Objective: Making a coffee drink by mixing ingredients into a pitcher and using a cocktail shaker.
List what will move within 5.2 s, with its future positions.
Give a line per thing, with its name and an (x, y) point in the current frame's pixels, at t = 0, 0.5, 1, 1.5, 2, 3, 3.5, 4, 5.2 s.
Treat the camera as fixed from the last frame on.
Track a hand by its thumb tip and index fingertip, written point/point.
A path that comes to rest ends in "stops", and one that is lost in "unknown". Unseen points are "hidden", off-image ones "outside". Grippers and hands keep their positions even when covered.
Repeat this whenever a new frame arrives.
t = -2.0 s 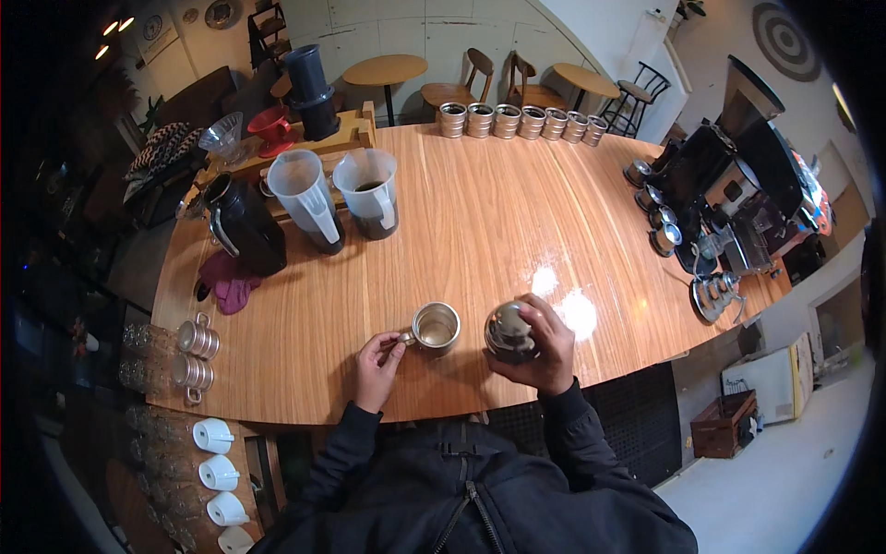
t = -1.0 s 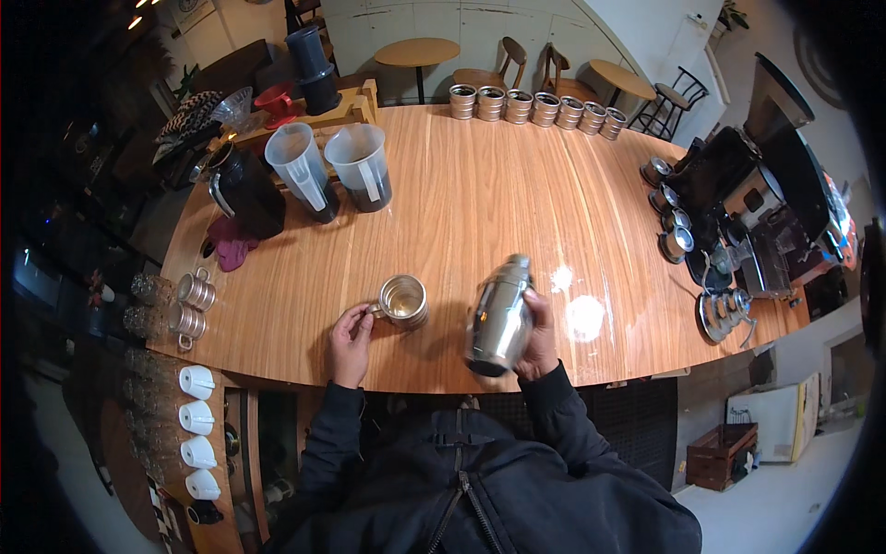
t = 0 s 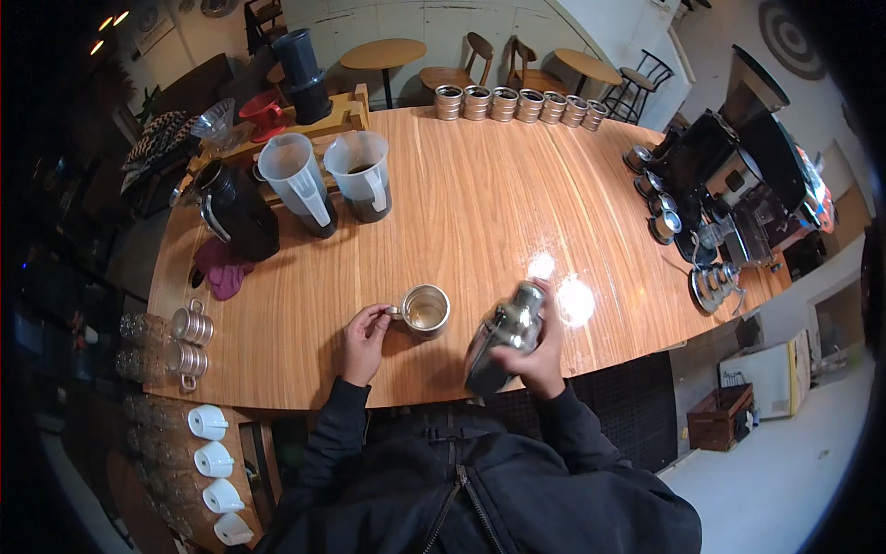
steel cocktail shaker: (504, 341) (509, 346) (495, 340) (506, 324) (513, 317) (508, 348) (506, 364) (500, 357) hidden
small steel shaker cap: (529, 295) (494, 292) (522, 313) (531, 275) (533, 271) (511, 324) (499, 350) (497, 341) hidden
left hand: (386, 314)/(388, 305) (387, 314)/(391, 306) (387, 313)/(390, 307) (389, 321)/(389, 313) (395, 328)/(394, 319) (517, 332)/(509, 326) (514, 357)/(494, 336) (515, 345)/(503, 328) (538, 328)/(524, 328)
right hand: (516, 334)/(514, 287) (534, 326)/(497, 298) (483, 352)/(516, 304) (519, 309)/(512, 281) (522, 315)/(521, 271) (486, 370)/(493, 321) (504, 391)/(489, 346) (496, 387)/(486, 333) (492, 384)/(510, 338)

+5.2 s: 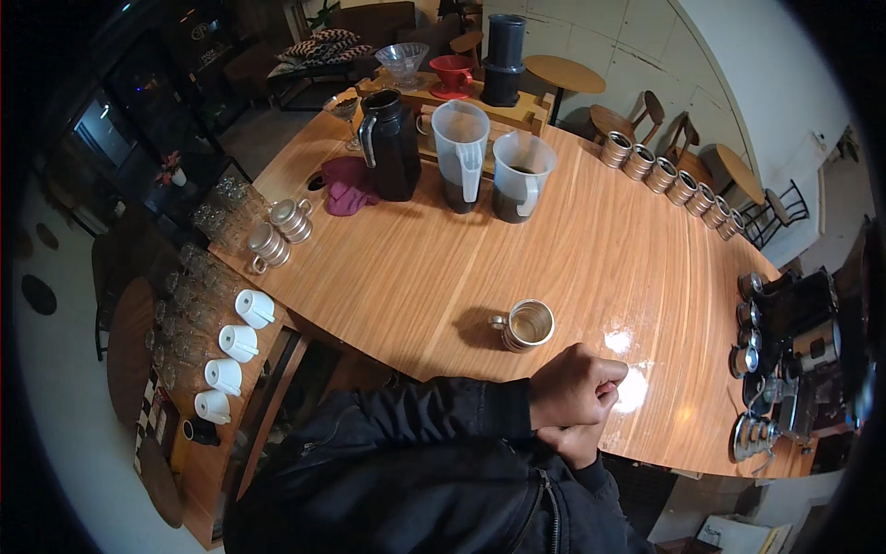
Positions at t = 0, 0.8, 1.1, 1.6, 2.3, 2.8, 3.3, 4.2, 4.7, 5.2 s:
steel cocktail shaker: hidden hidden hidden (575, 389) (556, 422) (554, 421) (543, 426) (569, 419) (569, 424) (581, 408)
small steel shaker cap: hidden hidden hidden (584, 385) (553, 427) (547, 426) (539, 434) (543, 410) (542, 419) (554, 409)
left hand: (609, 391)/(598, 385) (627, 406)/(625, 396) (634, 385)/(627, 381) (581, 395)/(597, 369) (559, 442)/(584, 407) (551, 442)/(564, 406) (538, 451)/(557, 424) (564, 447)/(588, 389) (567, 448)/(588, 402) (579, 436)/(599, 382)
right hand: (541, 419)/(578, 388) (568, 408)/(591, 372) (566, 417)/(585, 377) (558, 404)/(563, 372) (542, 447)/(535, 408) (550, 443)/(534, 411) (540, 446)/(527, 423) (555, 452)/(551, 400) (562, 452)/(553, 402) (561, 435)/(581, 374)

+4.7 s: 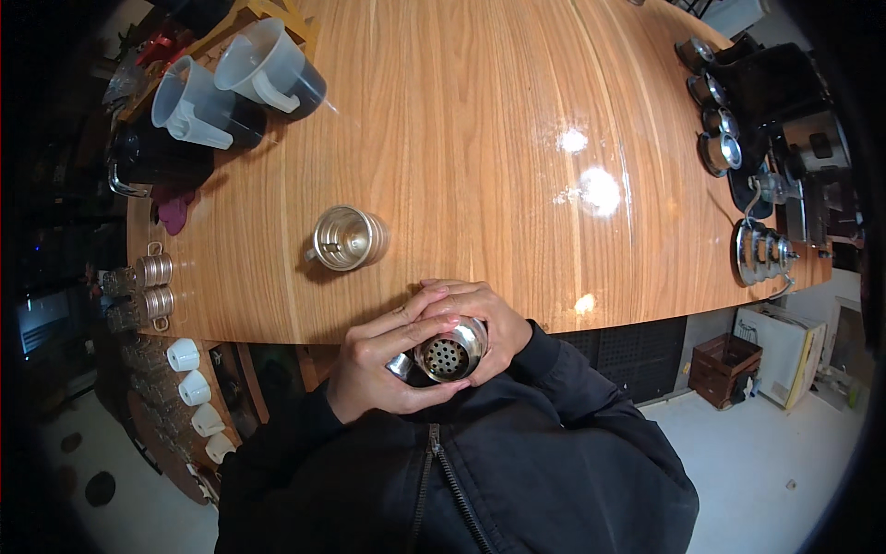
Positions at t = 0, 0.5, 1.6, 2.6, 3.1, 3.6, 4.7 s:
steel cocktail shaker: (450, 349) (453, 326) (455, 315) (426, 223) (418, 230) (431, 225) (428, 173)
small steel shaker cap: (400, 366) (409, 349) (387, 347) (231, 311) (242, 302) (266, 273) (285, 220)
left hand: (459, 381)/(458, 317) (469, 362)/(461, 284) (451, 357)/(427, 282) (246, 289)/(252, 288) (265, 291)/(246, 285) (288, 286)/(272, 259) (333, 251)/(333, 233)
right hand: (461, 383)/(419, 325) (446, 366)/(435, 278) (437, 351)/(447, 271) (423, 254)/(414, 199) (419, 260)/(409, 198) (435, 249)/(401, 187) (414, 206)/(366, 179)

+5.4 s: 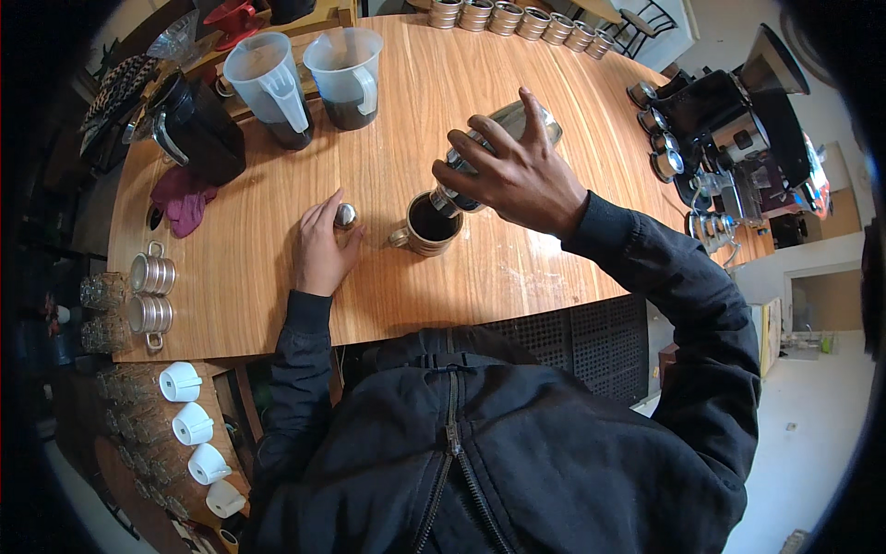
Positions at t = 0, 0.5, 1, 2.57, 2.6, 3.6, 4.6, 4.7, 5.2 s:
steel cocktail shaker: (496, 154) (499, 151) (445, 281) (340, 223) (342, 222) (349, 203) (354, 209) stops
small steel shaker cap: (343, 215) (344, 216) (329, 253) (319, 219) (318, 218) (332, 208) (342, 214) stops
ribbed steel mug: (431, 224) (431, 224) (431, 224) (506, 181) (514, 175) (460, 47) (415, 14) stops
left hand: (357, 225)/(345, 193) (350, 224)/(342, 199) (335, 262)/(316, 233) (337, 225)/(315, 198) (336, 225)/(314, 199) (355, 204)/(329, 187) (384, 226)/(347, 198) (387, 230)/(349, 199) (390, 232)/(353, 196)
right hand: (474, 175)/(439, 167) (474, 176)/(442, 161) (445, 329)/(421, 241) (496, 207)/(506, 163) (503, 198)/(516, 157) (445, 56)/(473, 37) (402, 25)/(429, 15) (402, 26)/(429, 16) (406, 22)/(425, 21)

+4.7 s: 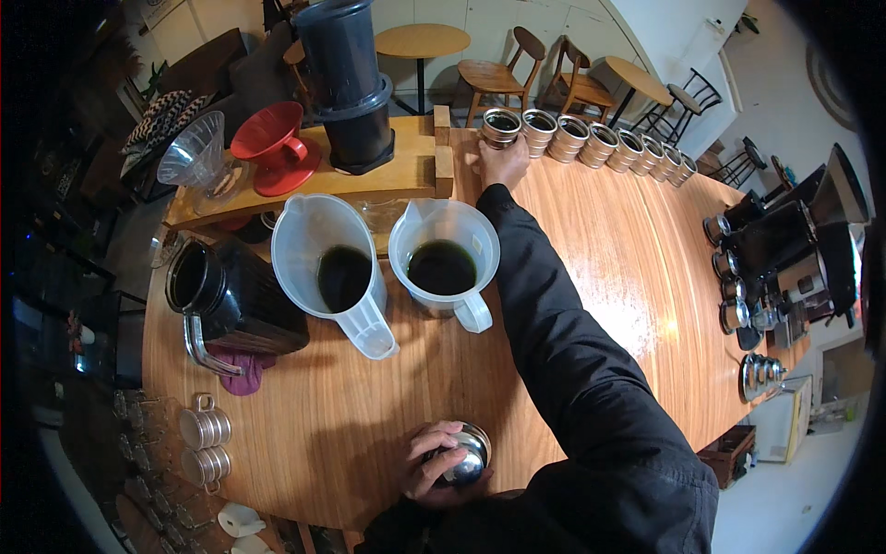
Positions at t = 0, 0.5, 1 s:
left hand: (492, 471)/(459, 452) (494, 470)/(464, 451) (504, 459)/(480, 441)
right hand: (484, 143)/(515, 133) (489, 139)/(510, 140) (524, 173)/(532, 170)

